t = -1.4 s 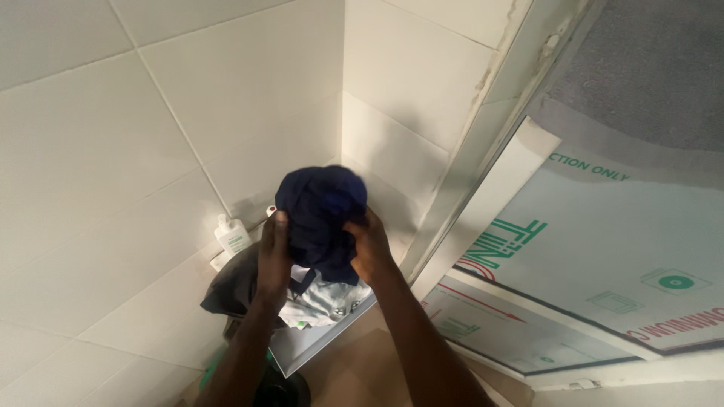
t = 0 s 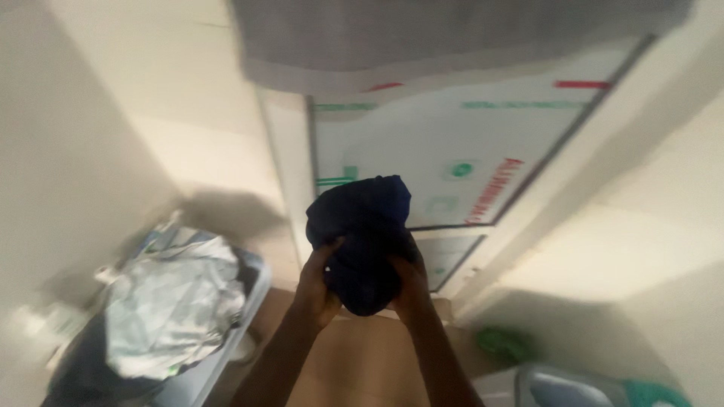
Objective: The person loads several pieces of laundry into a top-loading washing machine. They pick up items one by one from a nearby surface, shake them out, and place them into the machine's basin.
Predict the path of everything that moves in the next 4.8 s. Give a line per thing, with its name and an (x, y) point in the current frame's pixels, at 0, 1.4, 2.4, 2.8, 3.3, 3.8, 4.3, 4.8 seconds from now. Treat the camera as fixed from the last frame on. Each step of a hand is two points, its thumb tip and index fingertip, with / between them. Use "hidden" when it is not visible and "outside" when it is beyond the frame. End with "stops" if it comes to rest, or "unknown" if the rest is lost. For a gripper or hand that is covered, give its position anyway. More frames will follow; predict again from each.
navy blue garment: (362, 240) outside outside outside outside outside hidden hidden
left hand: (336, 244)/(349, 234) (672, 383)/(683, 378) outside outside outside outside/(694, 391) (543, 363)/(545, 333) (385, 270)/(377, 245)
right hand: (392, 256)/(389, 231) outside outside outside outside outside (549, 378)/(547, 366) (415, 258)/(403, 252)

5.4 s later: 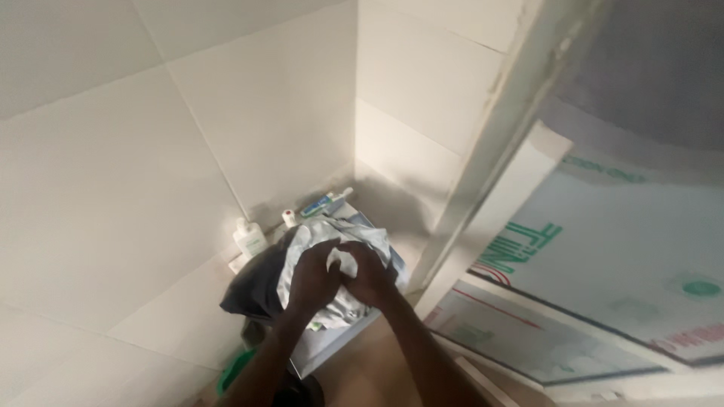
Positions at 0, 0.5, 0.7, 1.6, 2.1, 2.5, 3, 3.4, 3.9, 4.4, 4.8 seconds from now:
white garment with green pattern: (336, 262) (335, 268) (340, 274) (373, 245) (432, 279) (514, 335) outside outside outside outside outside
left hand: (337, 262)/(336, 239) (320, 262)/(316, 254) (321, 243)/(319, 238) (306, 218)/(329, 214) (434, 258)/(406, 239) (567, 315)/(545, 308) outside outside outside outside outside
right hand: (339, 274)/(341, 246) (342, 270)/(346, 249) (354, 252)/(363, 243) (417, 255)/(420, 224) (468, 293)/(466, 263) (572, 366)/(570, 334) outside outside outside outside outside

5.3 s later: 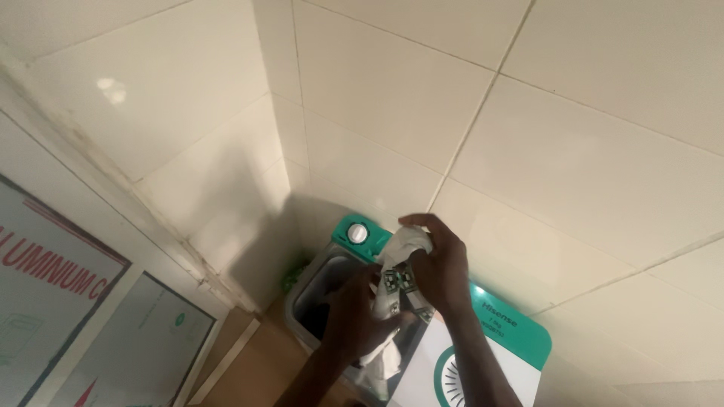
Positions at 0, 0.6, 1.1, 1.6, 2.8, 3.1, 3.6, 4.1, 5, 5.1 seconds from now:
white garment with green pattern: (394, 288) (387, 279) (390, 278) (349, 328) stops
left hand: (405, 315)/(381, 275) (343, 235)/(354, 218) (343, 220)/(364, 197) (364, 250)/(366, 231) (248, 336)/(247, 312) outside outside outside unknown
right hand: (423, 253)/(405, 222) (442, 249)/(447, 239) (444, 244)/(446, 241) (411, 268)/(416, 255) (273, 303)/(263, 306) (152, 369)/(136, 385) outside outside outside outside

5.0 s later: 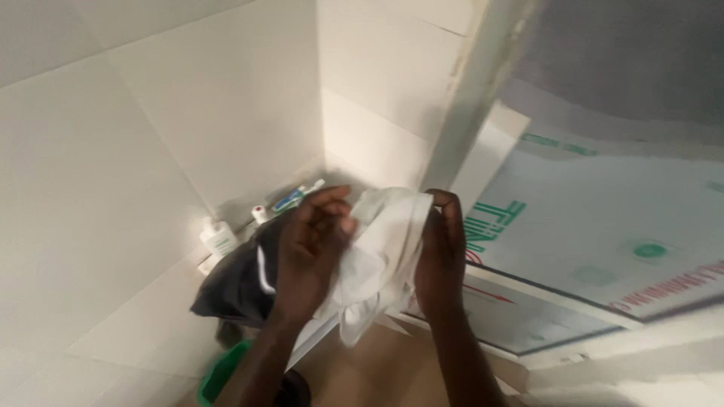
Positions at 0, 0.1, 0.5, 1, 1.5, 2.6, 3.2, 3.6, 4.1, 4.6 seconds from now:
plain white garment: (379, 258) (413, 284) (550, 337) outside outside outside outside outside outside outside
left hand: (354, 222)/(347, 192) (426, 271)/(410, 219) (557, 287)/(560, 275) outside outside outside outside outside outside outside
right hand: (430, 215)/(419, 209) (460, 222)/(447, 214) (598, 294)/(577, 301) outside outside outside outside outside outside outside

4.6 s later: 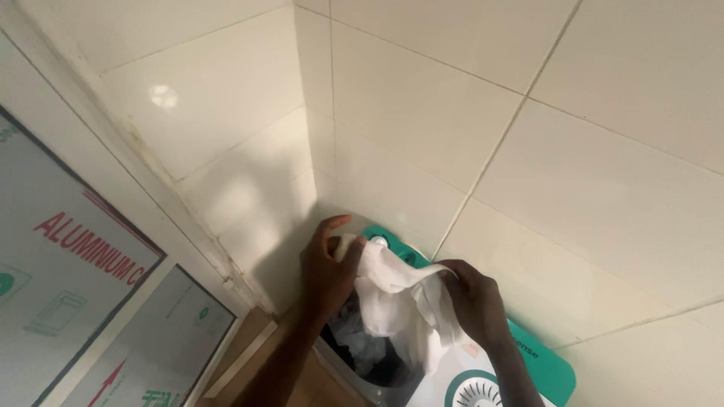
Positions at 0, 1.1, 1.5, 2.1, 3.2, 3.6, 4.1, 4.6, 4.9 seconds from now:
plain white garment: (402, 300) (359, 366) hidden hidden hidden hidden hidden hidden hidden
left hand: (361, 241)/(348, 218) (331, 308)/(324, 285) (200, 371)/(209, 341) outside outside outside outside outside outside
right hand: (446, 274)/(438, 267) (360, 300)/(349, 290) (257, 332)/(241, 329) outside outside outside outside outside (176, 389)/(171, 402)

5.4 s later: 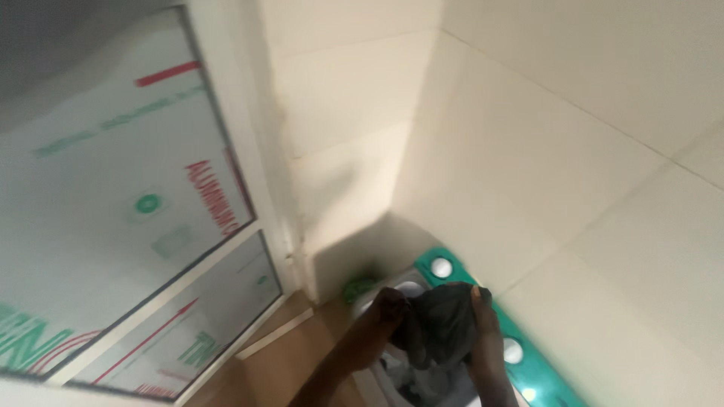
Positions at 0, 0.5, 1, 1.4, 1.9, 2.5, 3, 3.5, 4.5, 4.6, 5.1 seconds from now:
dark grey garment with white band: (437, 324) (479, 320) (494, 325) (513, 324) (516, 326) (507, 321) (506, 321) (506, 321) (513, 334) stops
left hand: (397, 313)/(403, 302) (441, 287)/(441, 293) (480, 316)/(474, 272) (499, 329)/(511, 278) (491, 317)/(482, 305) (461, 296)/(471, 286) (467, 284)/(473, 273) (470, 278)/(470, 269) (481, 283)/(482, 271) (483, 292)/(484, 276) (488, 300)/(490, 284)
right hand: (480, 289)/(452, 285) (534, 289)/(507, 275) (528, 283)/(509, 279) (528, 294)/(517, 283) (549, 291)/(539, 275) (540, 302)/(536, 297) (538, 303)/(538, 324) (521, 311)/(538, 336) (534, 315)/(532, 314) (525, 315)/(527, 314) (506, 321)/(508, 318)

